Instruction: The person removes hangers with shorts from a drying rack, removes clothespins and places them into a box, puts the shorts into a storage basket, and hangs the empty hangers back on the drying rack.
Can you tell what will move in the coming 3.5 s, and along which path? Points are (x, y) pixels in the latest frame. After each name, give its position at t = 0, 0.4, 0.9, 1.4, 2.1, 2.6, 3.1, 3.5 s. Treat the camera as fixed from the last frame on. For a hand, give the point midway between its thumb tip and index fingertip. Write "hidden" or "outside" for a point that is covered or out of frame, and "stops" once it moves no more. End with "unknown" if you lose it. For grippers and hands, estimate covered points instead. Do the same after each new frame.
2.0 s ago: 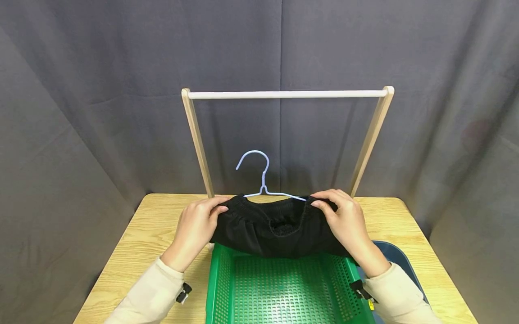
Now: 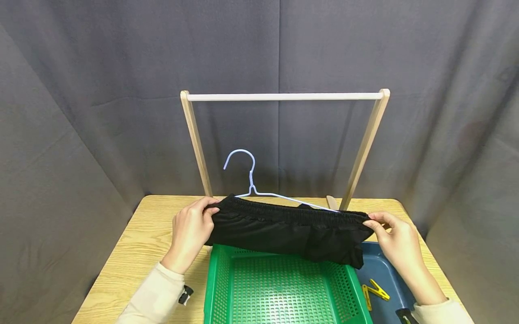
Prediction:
black shorts: (287, 232) (288, 234) (287, 236) (285, 238) (289, 241) (289, 245) (288, 250) (290, 251)
light blue wire hanger: (252, 205) (255, 207) (254, 206) (259, 209) (270, 213) (271, 213) (272, 216) (276, 218)
left hand: (221, 203) (222, 202) (222, 202) (225, 206) (234, 209) (236, 209) (236, 213) (239, 214)
right hand: (362, 217) (362, 225) (356, 232) (340, 245) (319, 271) (318, 270) (311, 247) (312, 218)

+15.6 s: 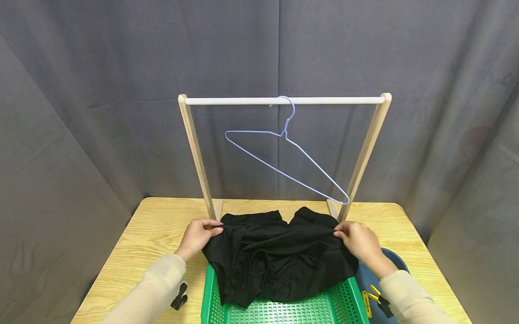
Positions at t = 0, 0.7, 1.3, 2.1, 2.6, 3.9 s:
black shorts: (279, 257) (279, 257) (273, 259) (273, 267) (272, 266) (271, 279)
left hand: (226, 223) (241, 228) (263, 271) (252, 241) (243, 228) (251, 276)
right hand: (332, 228) (318, 234) (288, 272) (280, 248) (272, 224) (290, 277)

